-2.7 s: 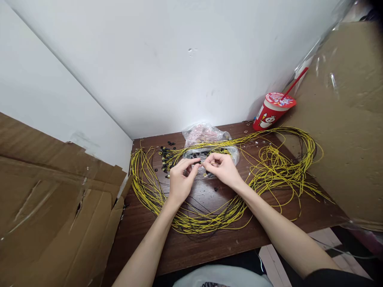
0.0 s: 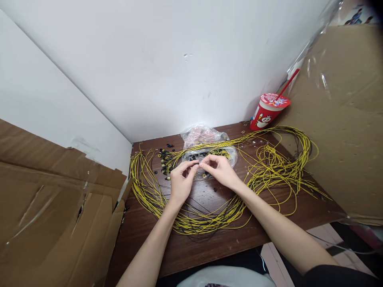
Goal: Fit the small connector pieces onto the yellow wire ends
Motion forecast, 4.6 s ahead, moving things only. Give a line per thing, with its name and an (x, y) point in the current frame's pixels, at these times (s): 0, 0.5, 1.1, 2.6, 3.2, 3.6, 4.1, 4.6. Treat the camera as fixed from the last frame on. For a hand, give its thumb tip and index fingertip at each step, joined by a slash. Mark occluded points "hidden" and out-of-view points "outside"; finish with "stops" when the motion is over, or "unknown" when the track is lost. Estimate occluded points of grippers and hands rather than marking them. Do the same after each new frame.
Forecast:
yellow wire: (192, 164) (192, 164) (192, 164) (191, 163) (192, 163) (180, 157) (189, 164) (181, 158)
left hand: (198, 165)/(200, 162) (197, 165)/(196, 162) (197, 165)/(198, 163) (194, 162)/(194, 163) (196, 164)/(195, 163) (177, 156)/(175, 158) (197, 165)/(197, 165) (184, 159)/(183, 157)

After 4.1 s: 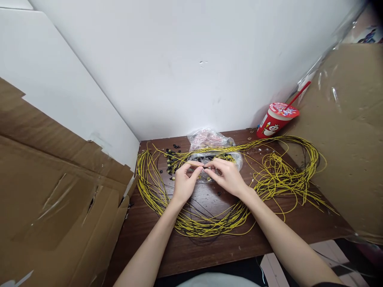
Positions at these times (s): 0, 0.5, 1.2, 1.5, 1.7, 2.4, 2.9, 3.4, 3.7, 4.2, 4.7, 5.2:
yellow wire: (196, 165) (189, 159) (185, 162) (198, 166) (196, 163) (198, 166) (189, 158) (174, 160) (171, 157) (161, 157) (172, 152) (175, 155)
small black connector sleeve: (205, 167) (210, 161) (210, 163) (209, 162) (209, 162) (210, 162) (212, 160) (215, 160) (228, 150) (228, 150) (229, 150) (217, 153)
left hand: (204, 167)/(204, 166) (193, 159)/(191, 158) (184, 156)/(185, 163) (203, 167)/(202, 174) (199, 163)/(200, 173) (204, 167)/(202, 168) (187, 157)/(186, 165) (171, 154)/(173, 162) (167, 158)/(169, 163) (165, 157)/(159, 159) (170, 153)/(161, 153) (178, 161)/(176, 153)
right hand: (206, 170)/(205, 169) (212, 164)/(210, 163) (213, 166)/(210, 164) (213, 165)/(208, 163) (213, 165)/(209, 163) (214, 164)/(210, 162) (216, 163)/(213, 162) (217, 161)/(215, 160) (230, 152)/(228, 151) (231, 152)/(227, 150) (231, 150)/(229, 151) (220, 157)/(216, 153)

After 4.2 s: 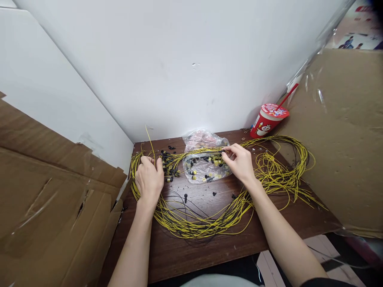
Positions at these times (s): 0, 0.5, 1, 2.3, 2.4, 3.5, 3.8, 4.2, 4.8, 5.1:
yellow wire: (156, 159) (167, 154) (169, 157) (197, 168) (197, 168) (197, 166) (197, 166) (198, 167) (196, 168) (192, 167)
small black connector sleeve: (222, 151) (224, 150) (211, 154) (207, 161) (206, 161) (200, 166) (200, 166) (201, 167) (199, 167) (195, 166)
left hand: (159, 159)/(154, 161) (165, 155)/(156, 155) (172, 163)/(170, 155) (199, 171)/(200, 175) (199, 171)/(200, 175) (201, 169)/(200, 166) (202, 169)/(200, 167) (203, 171)/(201, 170) (200, 170)/(199, 168) (197, 168)/(195, 166)
right hand: (225, 152)/(221, 151) (225, 151)/(224, 151) (214, 158)/(210, 154) (207, 165)/(205, 162) (207, 165)/(205, 162) (202, 167)/(203, 167) (202, 167)/(203, 168) (202, 168)/(203, 169) (201, 170)/(199, 170) (203, 181)/(203, 180)

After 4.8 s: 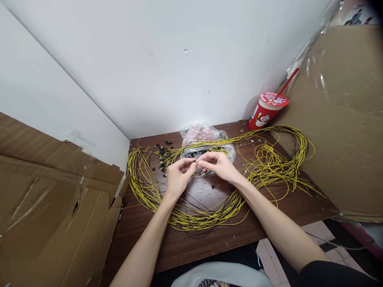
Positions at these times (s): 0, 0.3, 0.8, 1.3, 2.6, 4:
small yellow connector piece: hidden hidden hidden (199, 169) (194, 161) (195, 161)
right hand: (198, 164)/(196, 164) (200, 175)/(201, 174) (202, 168)/(203, 170) (200, 171)/(198, 168) (196, 163)/(196, 161) (198, 163)/(197, 165)

